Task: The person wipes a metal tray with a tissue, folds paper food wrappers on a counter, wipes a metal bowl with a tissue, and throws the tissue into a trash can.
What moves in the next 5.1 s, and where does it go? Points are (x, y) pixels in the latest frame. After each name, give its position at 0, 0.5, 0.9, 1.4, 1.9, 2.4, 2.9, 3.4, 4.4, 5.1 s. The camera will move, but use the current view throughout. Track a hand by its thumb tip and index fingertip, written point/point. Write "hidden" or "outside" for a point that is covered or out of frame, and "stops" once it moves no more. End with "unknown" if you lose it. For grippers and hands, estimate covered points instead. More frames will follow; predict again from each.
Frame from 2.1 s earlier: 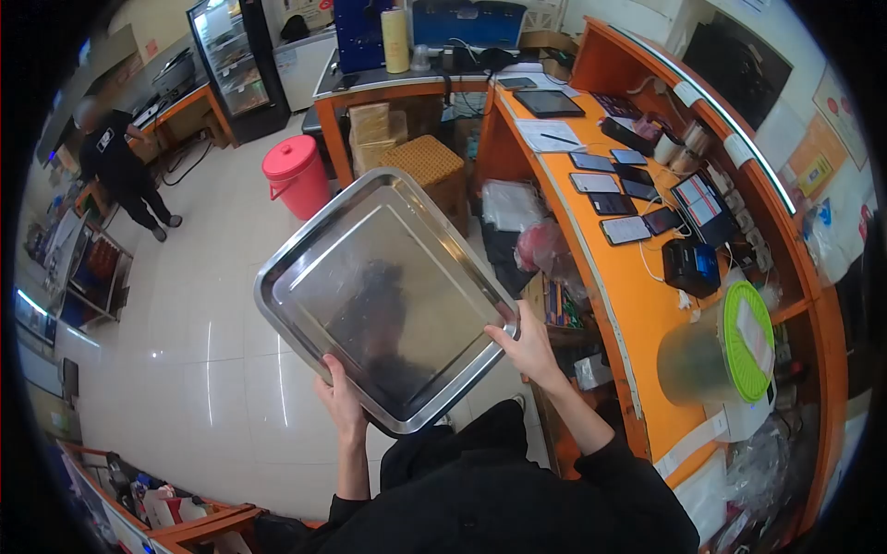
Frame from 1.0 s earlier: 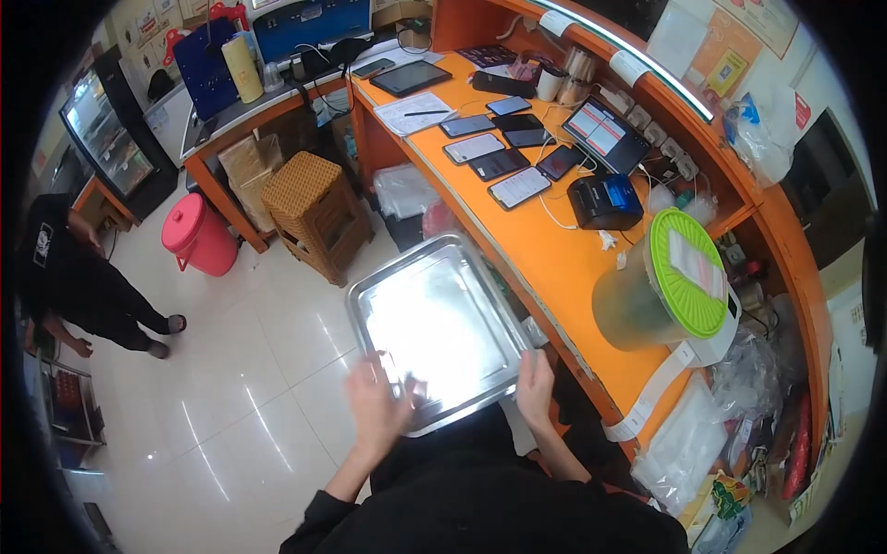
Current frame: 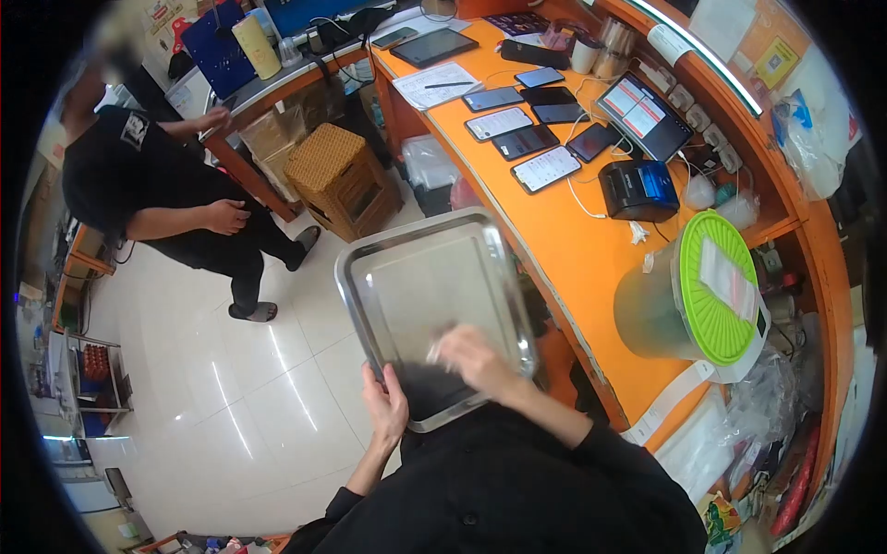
rectangular metal tray: (435, 313) (436, 313) (505, 306) (514, 280) (502, 284) (485, 248) (474, 304) (435, 309) (409, 306) (381, 308)
crumpled white tissue: (438, 352) (613, 255) stops
white tissue sheet: hidden hidden hidden hidden hidden (468, 274) (427, 249) (472, 235) (479, 221) (406, 407)
left hand: (387, 367)/(385, 362) (372, 348)/(377, 345) (506, 383)/(494, 345) (486, 274)/(473, 266) (468, 274)/(459, 292) (431, 260)/(433, 279) (399, 326)/(400, 346) (373, 359)/(382, 379) (349, 387)/(367, 392) (301, 372)/(328, 367)
right hand: (454, 358)/(444, 353) (539, 303)/(546, 300) (535, 303)/(536, 292) (807, 98)/(815, 88) (818, 142)/(819, 138) (502, 331)/(489, 312) (434, 264)/(436, 211) (477, 233)/(480, 196) (476, 248)/(479, 209) (433, 426)/(408, 430)

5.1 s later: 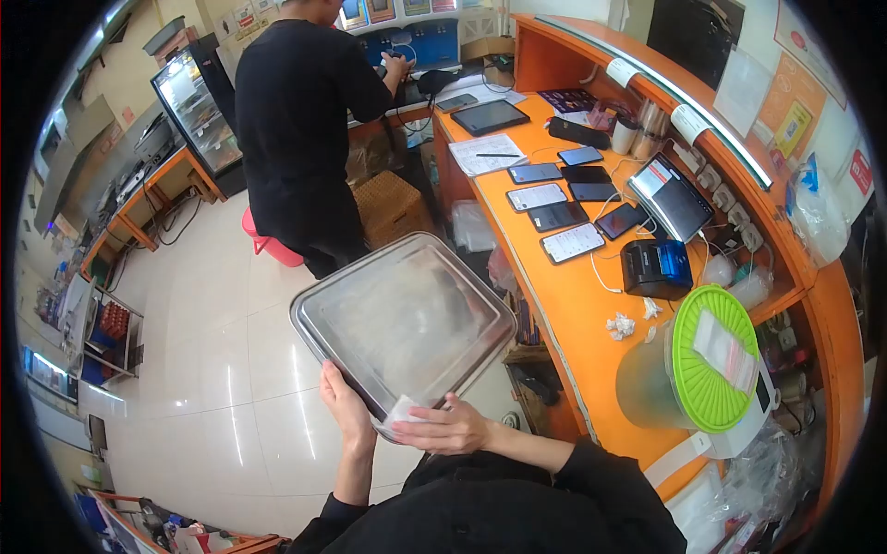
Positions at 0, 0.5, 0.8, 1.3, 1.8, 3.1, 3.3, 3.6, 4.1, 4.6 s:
rectangular metal tray: (402, 330) (382, 333) (369, 349) (400, 358) (418, 350) (389, 343) (375, 382) (357, 425) (263, 518) (189, 508)
white tissue sheet: (403, 414) (380, 400) (449, 327) (433, 326) (413, 323) (443, 381) (602, 312) (507, 383) (309, 483) (195, 513)
left hand: (324, 363)/(348, 366) (323, 386)/(348, 387) (329, 408)/(352, 399) (330, 410)/(350, 419) (345, 397)/(359, 411) (357, 359)/(372, 364) (344, 384)/(359, 389) (331, 433)/(342, 441) (257, 518)/(267, 521) (195, 523)/(203, 519)
right hand: (423, 437)/(400, 433) (392, 449)/(371, 417) (453, 358)/(457, 320) (513, 319)/(497, 324) (422, 339)/(410, 313) (465, 394)/(451, 382) (599, 326)/(603, 314) (610, 313)/(612, 315) (378, 350)/(380, 333) (201, 517)/(195, 521)

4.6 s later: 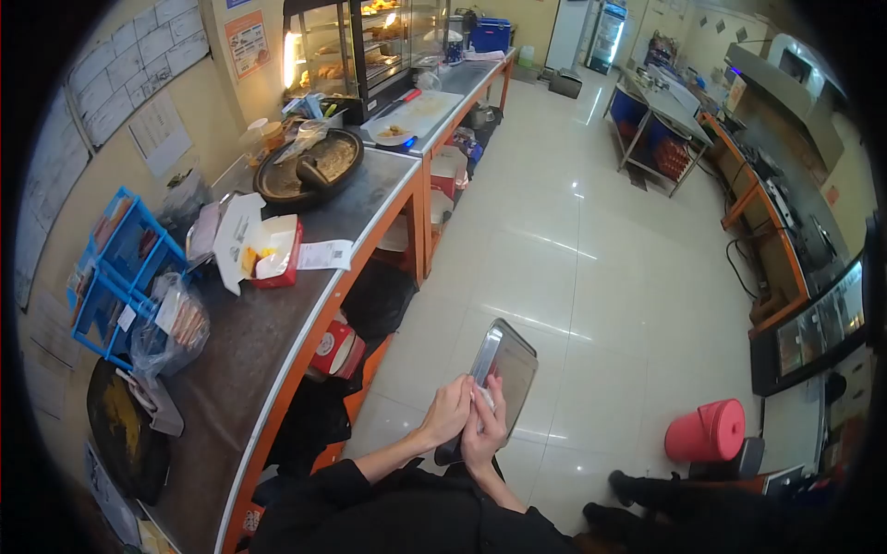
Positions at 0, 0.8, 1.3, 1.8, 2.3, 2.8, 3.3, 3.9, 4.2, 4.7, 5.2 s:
rectangular metal tray: (496, 381) (586, 203) (692, 243) (736, 279) (769, 336) (782, 360) (777, 347) (752, 315) (723, 296) (637, 212) (487, 114)
crumpled white tissue: hidden (644, 288) (726, 342) (764, 372) (745, 430) hidden hidden hidden hidden hidden hidden
white tissue sheet: (485, 397) (644, 288) (726, 342) (765, 371) (745, 430) hidden hidden hidden hidden hidden hidden
left hand: (469, 379)/(472, 386) (605, 179)/(598, 186) (707, 222)/(701, 225) (750, 271)/(745, 270) (784, 328)/(779, 326) (798, 353)/(796, 350) (793, 341)/(792, 337) (765, 314)/(764, 312) (746, 295)/(744, 291) (674, 229)/(665, 224) (594, 237)/(593, 246)
right hand: (475, 404)/(472, 388) (651, 287)/(648, 285) (718, 329)/(712, 327) (766, 370)/(766, 371) (746, 434)/(746, 434) (746, 449)/(746, 454) (749, 437)/(745, 443) (760, 312)/(754, 313) (727, 286)/(722, 291) (655, 199)/(651, 202) (522, 112)/(515, 111)

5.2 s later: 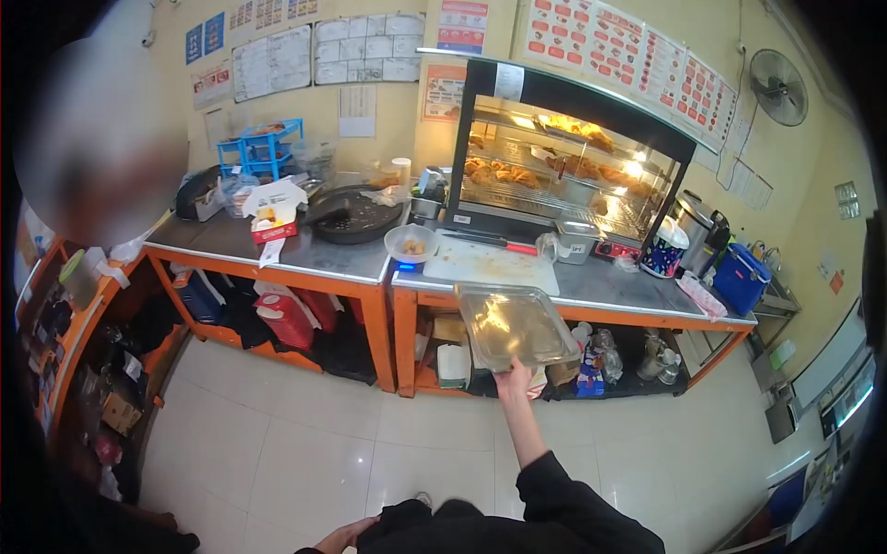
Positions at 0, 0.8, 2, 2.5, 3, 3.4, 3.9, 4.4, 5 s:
rectangular metal tray: (514, 325) (491, 260) stops
white, orange and green paper food box: hidden hidden hidden (693, 310) (640, 280) stops
left hand: (380, 532)/(379, 535) (406, 404)/(401, 413) unknown
right hand: (512, 356)/(519, 349) (497, 303)/(490, 305) unknown

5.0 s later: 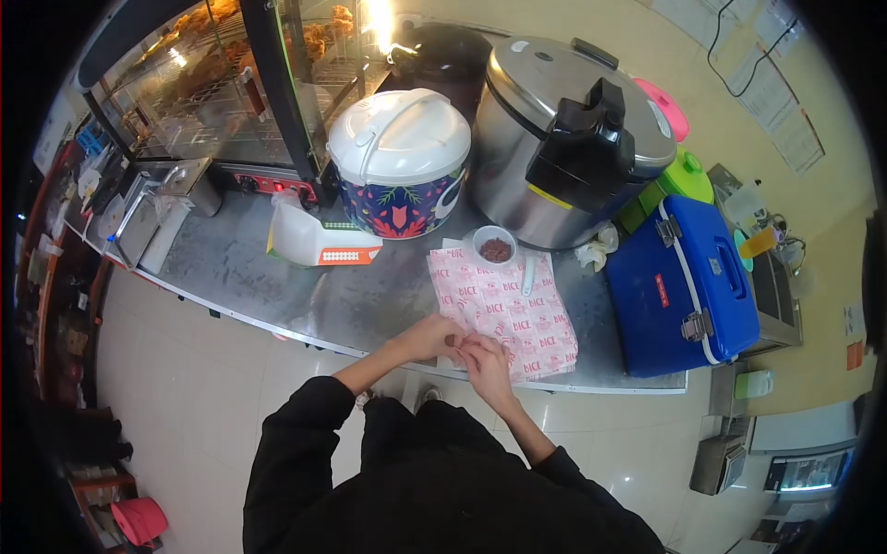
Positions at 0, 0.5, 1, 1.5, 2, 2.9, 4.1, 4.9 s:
stack of pink printed wrappers: (503, 310) (504, 299) (524, 272) (528, 267) (484, 308) (476, 311) stops
white translucent paper sheet: hidden (483, 346) (483, 346) (483, 346) (382, 347) (374, 355) (367, 347) (329, 307)
left hand: (456, 360)/(452, 348) (464, 336)/(463, 329) (481, 278)/(494, 279) (462, 240)/(472, 237) (334, 399)/(340, 398) (337, 384)/(337, 385) (321, 314)/(312, 290) (326, 343)/(324, 320)
right hand: (464, 358)/(461, 349) (517, 341)/(513, 325) (561, 276)/(548, 257) (550, 266)/(538, 250) (464, 377)/(466, 339) (445, 398)/(455, 395) (472, 293)/(465, 297) (404, 323)/(395, 294)

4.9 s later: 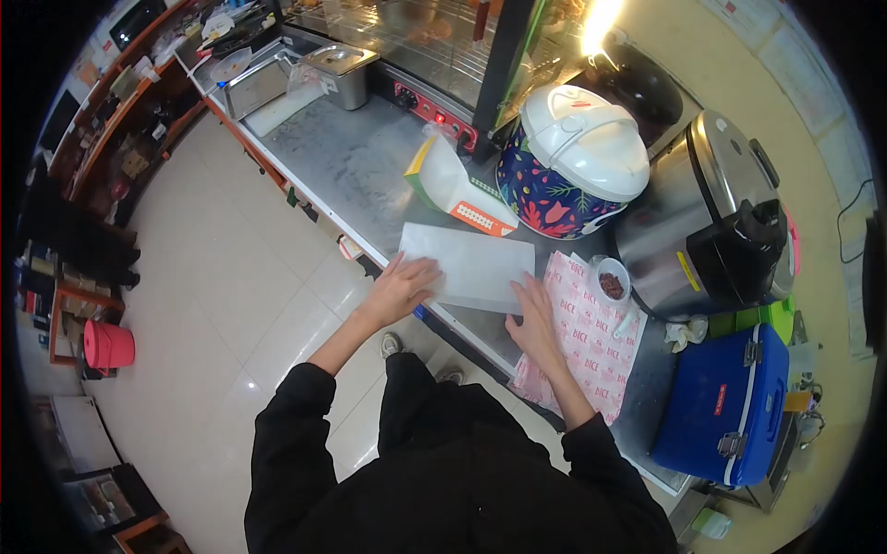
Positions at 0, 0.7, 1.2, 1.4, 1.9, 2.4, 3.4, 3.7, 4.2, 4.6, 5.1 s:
white translucent paper sheet: (467, 267) (463, 271) (458, 279) (458, 278) (462, 277) (454, 279) (461, 276) (460, 275) (476, 267) (475, 276) (474, 278)
left hand: (427, 295)/(439, 272) (417, 300)/(431, 284) (407, 310)/(421, 294) (407, 313)/(419, 295) (408, 311)/(412, 295) (389, 308)/(404, 291) (389, 301)/(411, 288) (392, 301)/(412, 290) (407, 278)/(424, 269) (425, 275)/(427, 267) (447, 288)/(466, 259)
right hand: (512, 314)/(520, 283) (505, 314)/(505, 296) (499, 326)/(497, 313) (495, 326)/(496, 313) (434, 323)/(435, 298) (450, 320)/(449, 304) (490, 329)/(486, 311) (490, 326)/(487, 310) (490, 324)/(488, 311) (485, 326)/(489, 314) (489, 307)/(488, 300)

